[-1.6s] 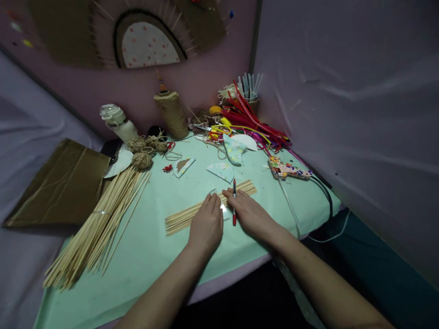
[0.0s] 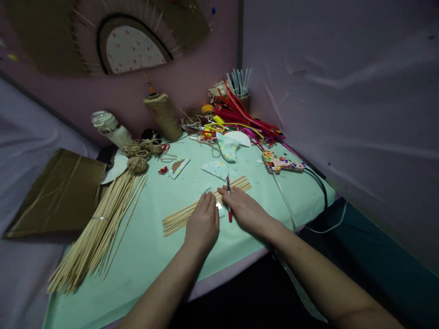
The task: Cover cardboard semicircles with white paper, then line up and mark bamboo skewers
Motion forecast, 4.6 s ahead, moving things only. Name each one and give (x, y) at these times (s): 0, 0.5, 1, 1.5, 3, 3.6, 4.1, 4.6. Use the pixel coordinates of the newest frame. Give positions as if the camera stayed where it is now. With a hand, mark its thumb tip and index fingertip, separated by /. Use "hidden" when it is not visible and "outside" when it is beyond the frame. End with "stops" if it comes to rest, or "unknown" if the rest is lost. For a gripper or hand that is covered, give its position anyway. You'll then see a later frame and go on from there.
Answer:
red and clear pen: (229, 198) (229, 199) (229, 199) (229, 198) (193, 169) stops
right hand: (228, 202)/(216, 193) (228, 202)/(215, 193) (227, 202)/(217, 192) (227, 203)/(215, 192) (209, 143)/(210, 139) (220, 125)/(221, 120) (214, 121)/(215, 118) (204, 116)/(207, 113)

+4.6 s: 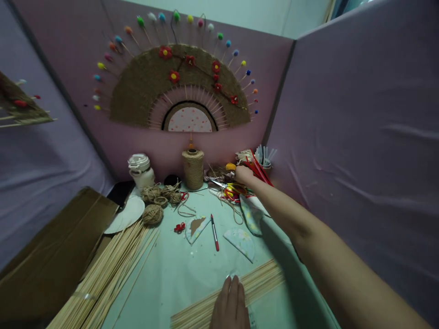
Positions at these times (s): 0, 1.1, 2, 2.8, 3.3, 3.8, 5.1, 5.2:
white marker with red tip: hidden hidden (273, 314) (273, 288) (272, 285) (256, 282) (252, 286) (251, 289)
clear plastic protractor: (237, 291) (237, 291) (236, 290) (241, 273) (202, 293) (148, 321) (164, 310) (163, 311)
small bunch of bamboo skewers: (230, 299) (230, 299) (230, 299) (234, 292) (232, 288) (234, 293) (237, 291) (237, 291)
left hand: (234, 302)/(242, 286) outside outside (247, 302)/(235, 270) (252, 292)/(237, 263) (153, 326)/outside (169, 323)/(166, 312) (170, 322)/(167, 313)

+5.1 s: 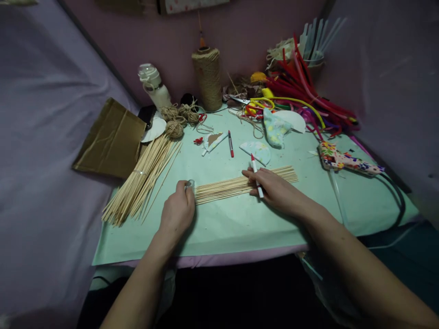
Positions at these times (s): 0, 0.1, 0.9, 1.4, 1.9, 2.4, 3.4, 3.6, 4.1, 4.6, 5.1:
white marker with red tip: (257, 176) (255, 178) (248, 182) (248, 181) (248, 181) (247, 182) (247, 184) (246, 183) (247, 182) (247, 182) (260, 180)
clear plastic protractor: (190, 190) (190, 191) (192, 189) (188, 190) (192, 189) (191, 189) (180, 190) (211, 192) (231, 188) stops
left hand: (188, 188)/(188, 186) (189, 187)/(188, 186) (190, 187)/(190, 187) (186, 190)/(185, 189) (191, 189)/(190, 190) (189, 188)/(190, 188) (180, 189)/(182, 186) (206, 185)/(204, 176) (228, 185)/(222, 182) (226, 187)/(221, 177) (226, 187)/(219, 175)
right hand: (252, 189)/(242, 177) (252, 187)/(240, 176) (240, 203)/(234, 179) (240, 203)/(233, 179) (239, 205)/(234, 178) (239, 204)/(234, 177) (239, 204)/(233, 174) (239, 204)/(234, 175) (238, 205)/(234, 175) (239, 206)/(234, 174) (248, 205)/(245, 169)

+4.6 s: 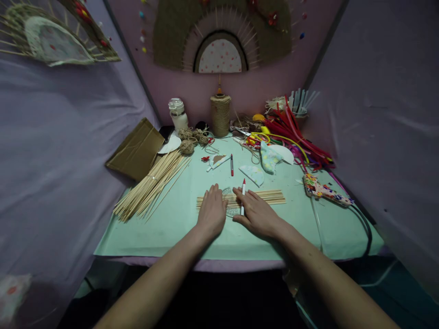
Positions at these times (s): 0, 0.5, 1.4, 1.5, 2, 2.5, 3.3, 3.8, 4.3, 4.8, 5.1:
white marker with red tip: (243, 197) (254, 197) (299, 186) (295, 186) (286, 187) (252, 199) (252, 198) (254, 197) (266, 192) (278, 187) (258, 189)
clear plastic protractor: (230, 201) (230, 202) (230, 201) (230, 202) (231, 202) (229, 202) (192, 202) (194, 197) (195, 199) (189, 198) (185, 202)
small bunch of bamboo skewers: (241, 200) (241, 201) (240, 199) (239, 200) (238, 201) (239, 201) (242, 201) (242, 201) (239, 200) (227, 203) (232, 204)
left hand: (224, 200)/(222, 191) (224, 200)/(220, 189) (224, 199)/(221, 189) (224, 199)/(221, 189) (224, 200)/(221, 189) (224, 199)/(221, 190) (187, 194)/(189, 192) (192, 193)/(193, 191) (192, 192)/(192, 190) (185, 192)/(187, 191) (180, 192)/(182, 190)
right hand: (234, 217)/(233, 189) (242, 217)/(243, 186) (283, 187)/(290, 184) (281, 187)/(287, 184) (268, 194)/(273, 175) (243, 213)/(241, 189) stops

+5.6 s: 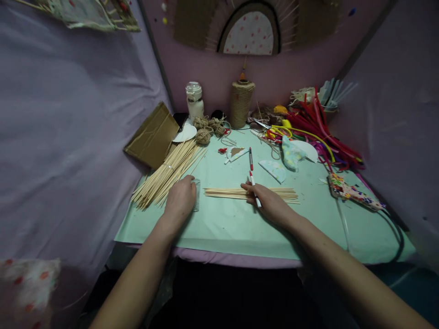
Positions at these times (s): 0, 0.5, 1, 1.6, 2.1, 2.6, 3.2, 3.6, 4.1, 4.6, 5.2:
white marker with red tip: (254, 188) (263, 191) (262, 189) (263, 190) (262, 190) (261, 192) (262, 192) (263, 192) (319, 189) (306, 190) (257, 193)
clear plastic protractor: (196, 193) (202, 186) (206, 184) (195, 193) stops
left hand: (192, 183)/(193, 180) (199, 180)/(199, 181) (205, 179)/(205, 179) (189, 182)/(188, 179) (250, 212)/(236, 185) (251, 215)/(235, 186) unknown
right hand: (252, 197)/(241, 187) (252, 206)/(251, 181) (250, 208)/(250, 181) (250, 208)/(252, 179) (250, 208)/(251, 181) (252, 210)/(249, 183) (252, 211)/(250, 184) (252, 210)/(252, 185) (302, 191)/(308, 179) (289, 195)/(294, 183) (249, 207)/(246, 182)

